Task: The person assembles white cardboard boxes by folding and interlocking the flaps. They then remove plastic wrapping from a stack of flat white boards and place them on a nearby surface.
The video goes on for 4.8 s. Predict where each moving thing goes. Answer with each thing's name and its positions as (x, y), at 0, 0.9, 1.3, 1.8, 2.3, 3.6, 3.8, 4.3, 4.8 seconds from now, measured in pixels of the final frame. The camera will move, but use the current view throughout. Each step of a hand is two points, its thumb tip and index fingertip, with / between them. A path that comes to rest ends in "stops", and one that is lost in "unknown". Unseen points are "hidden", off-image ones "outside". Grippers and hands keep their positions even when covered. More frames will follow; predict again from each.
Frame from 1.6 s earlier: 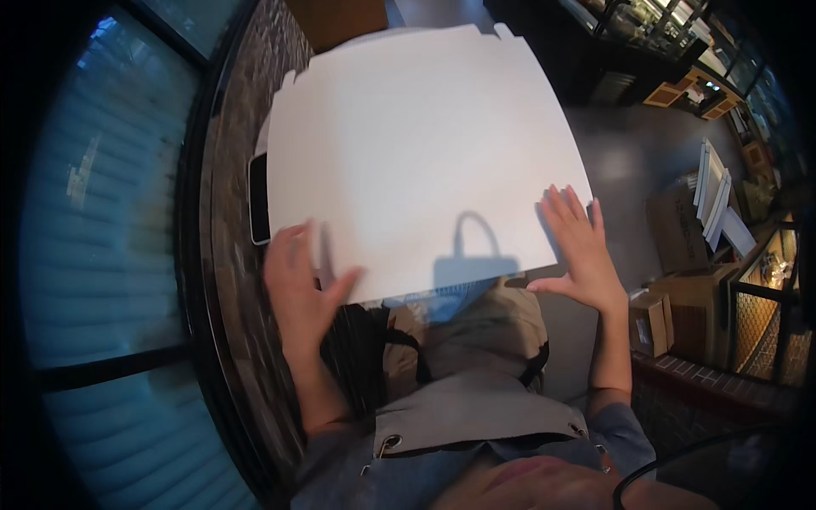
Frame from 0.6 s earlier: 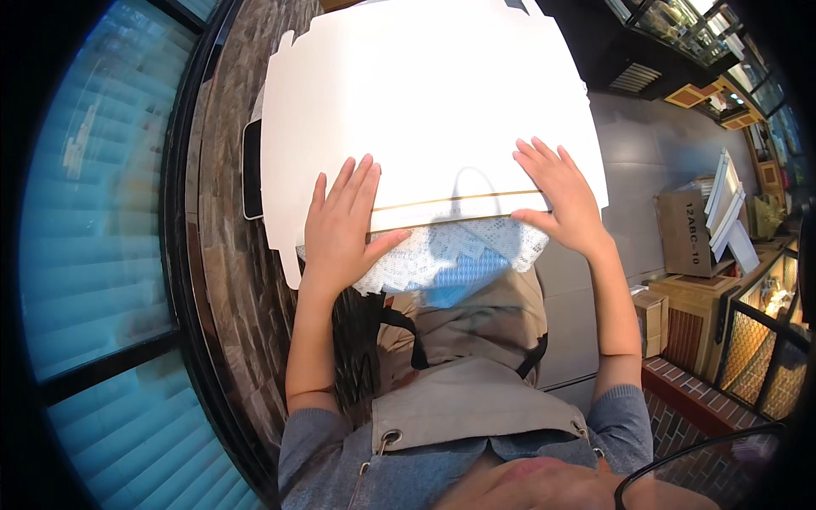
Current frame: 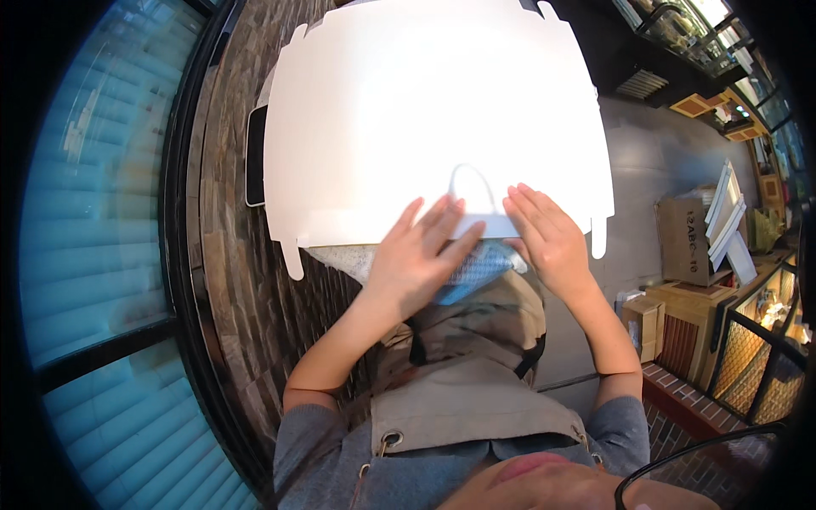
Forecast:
white cardboard box blank: (436, 121) (429, 111) (453, 99) (448, 99) (445, 77) (446, 111) (448, 93) (427, 110) (452, 116)
left hand: (444, 247)/(464, 220) (398, 245)/(402, 218) (416, 237)/(405, 223) (381, 236)/(360, 228) (468, 270)/(378, 190) (351, 237)/(339, 225) (351, 197)/(329, 183) (422, 227)/(386, 168) (429, 238)/(448, 209)
right hand: (513, 238)/(514, 205) (507, 237)/(513, 211) (496, 233)/(507, 223) (493, 231)/(506, 222) (480, 257)/(522, 229) (554, 227)/(565, 215) (532, 173)/(555, 166) (515, 219)/(529, 155) (519, 238)/(522, 200)

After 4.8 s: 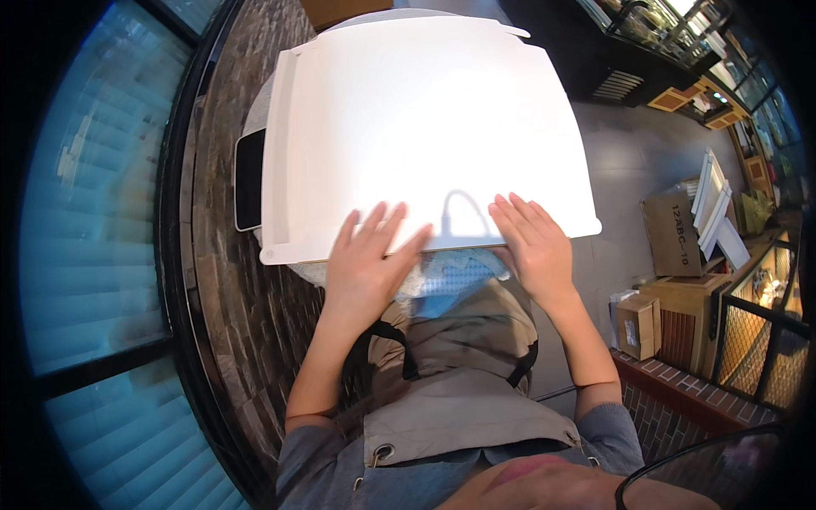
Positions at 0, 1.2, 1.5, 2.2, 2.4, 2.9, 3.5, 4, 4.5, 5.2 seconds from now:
white cardboard box blank: (423, 134) (422, 133) (407, 135) (416, 133) (423, 129) (397, 121) (442, 157) (425, 149) (425, 124) (428, 137)
left hand: (410, 253)/(425, 224) (422, 258)/(411, 233) (409, 255)/(393, 227) (360, 272)/(348, 244) (358, 275)/(345, 247) (426, 258)/(354, 206) (296, 222)/(250, 166) (322, 294)/(326, 260) (364, 225)/(342, 180) (409, 263)/(416, 238)
right hand: (498, 245)/(497, 208) (501, 244)/(510, 228) (503, 245)/(510, 228) (509, 248)/(520, 226) (509, 249)/(523, 223) (435, 323)/(454, 266) (508, 266)/(487, 233) (544, 264)/(541, 236) (496, 206)/(501, 177) (492, 254)/(498, 219)

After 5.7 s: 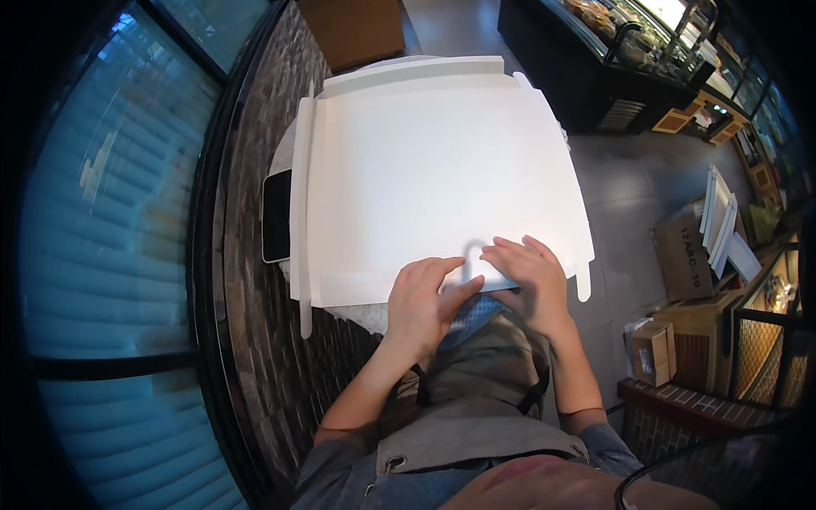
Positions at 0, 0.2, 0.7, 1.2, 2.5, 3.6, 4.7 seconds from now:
white cardboard box blank: (436, 178) (435, 178) (435, 176) (435, 177) (439, 186) (428, 162) (433, 167)
left hand: (461, 298)/(480, 282) (460, 303)/(468, 286) (424, 302)/(408, 291) (395, 298)/(375, 283) (397, 313)/(399, 246) (344, 234)/(332, 236) (425, 275)/(432, 250)
right hand: (496, 291)/(488, 257) (493, 294)/(487, 277) (493, 289)/(489, 282) (506, 288)/(515, 268) (478, 312)/(470, 272) (532, 243)/(553, 224) (511, 271)/(521, 241)

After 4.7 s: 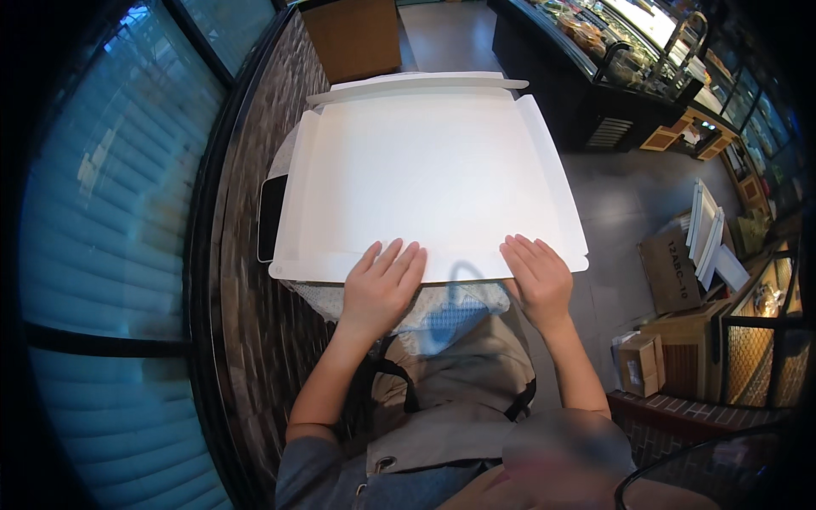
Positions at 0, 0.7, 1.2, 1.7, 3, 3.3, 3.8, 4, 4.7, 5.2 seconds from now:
white cardboard box blank: (427, 176) (429, 177) (433, 177) (432, 179) (434, 176) (454, 183) (437, 190) (443, 189) (435, 179) (428, 198)
left hand: (416, 278)/(423, 254) (460, 289)/(471, 277) (423, 294)/(412, 270) (400, 297)/(387, 274) (360, 281)/(331, 266) (399, 273)/(347, 244) (328, 221)/(301, 187) (331, 255)/(307, 216) (310, 236)/(312, 196) (238, 248)/(249, 197)
right hand: (499, 276)/(508, 247) (489, 286)/(492, 268) (479, 287)/(483, 272) (477, 289)/(482, 272) (511, 293)/(533, 280) (492, 320)/(505, 306) (533, 288)/(558, 251) (574, 246)/(599, 219) (571, 224)/(564, 196) (643, 234)/(602, 199)

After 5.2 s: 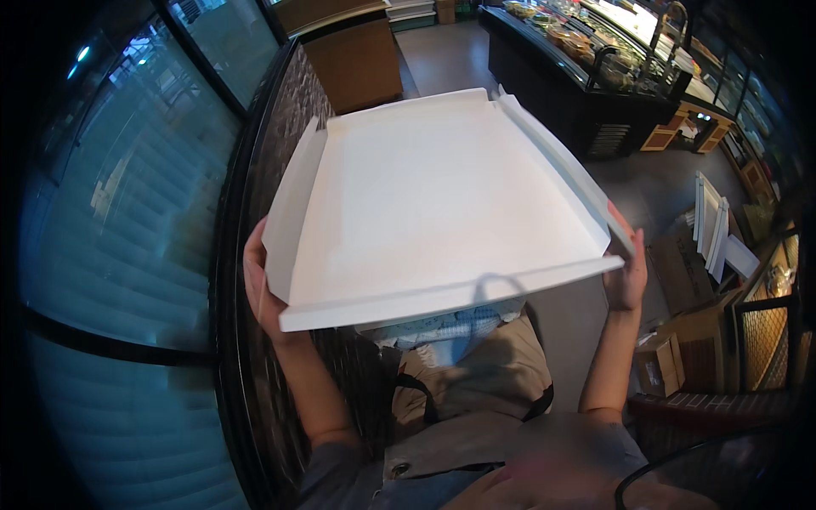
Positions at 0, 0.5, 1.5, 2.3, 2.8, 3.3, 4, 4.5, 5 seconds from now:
white cardboard box blank: (436, 210) (449, 204) (454, 194) (453, 211) (477, 217) (482, 210) (478, 206) (438, 177) (414, 191)
left hand: (266, 261)/(274, 217) (221, 254)/(263, 252) (342, 280)/(335, 278) (392, 319)/(369, 318) (462, 366)/(453, 347) (473, 364)/(457, 359) (428, 335)/(444, 318) (308, 240)/(305, 241) (433, 295)/(424, 298)
right hand: (639, 228)/(598, 201) (678, 219)/(627, 200) (592, 247)/(586, 241) (544, 282)/(561, 282) (490, 339)/(518, 321) (510, 326)/(519, 318) (497, 312)/(514, 294) (523, 297)/(546, 290) (449, 333)/(459, 315)

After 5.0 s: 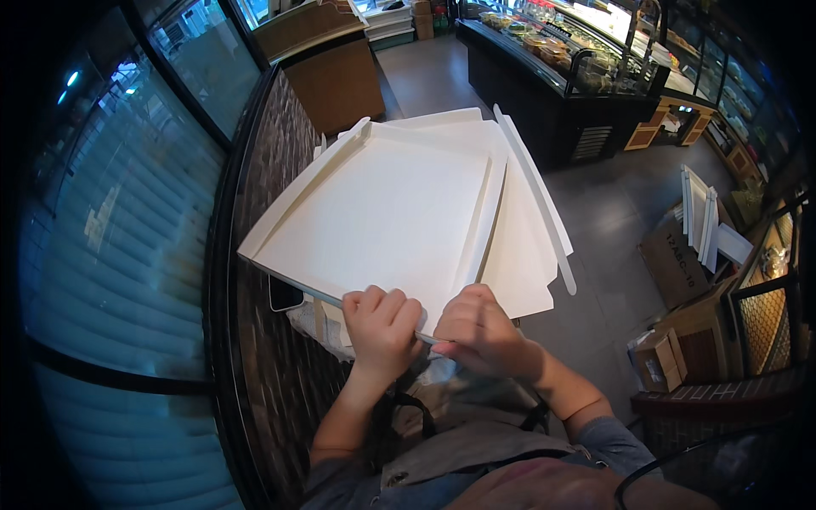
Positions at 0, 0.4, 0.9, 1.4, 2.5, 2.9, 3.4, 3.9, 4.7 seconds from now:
white cardboard box blank: (389, 217) (390, 220) (384, 221) (390, 216) (428, 57) (407, 144) (419, 180) (434, 197) (431, 225)
left hand: (416, 317)/(407, 321) (421, 341)/(415, 332) (438, 347)/(421, 339) (422, 328)/(408, 329) (287, 187)/(268, 168) (187, 186)/(198, 140) (203, 219)/(221, 215) (239, 234)/(253, 242) (371, 316)/(358, 312)
right hand: (434, 353)/(442, 335) (439, 362)/(435, 333) (430, 359)/(441, 340) (418, 353)/(427, 337) (633, 75)/(599, 53) (621, 125)/(593, 87) (634, 169)/(599, 150) (642, 249)/(620, 200) (532, 301)/(537, 291)

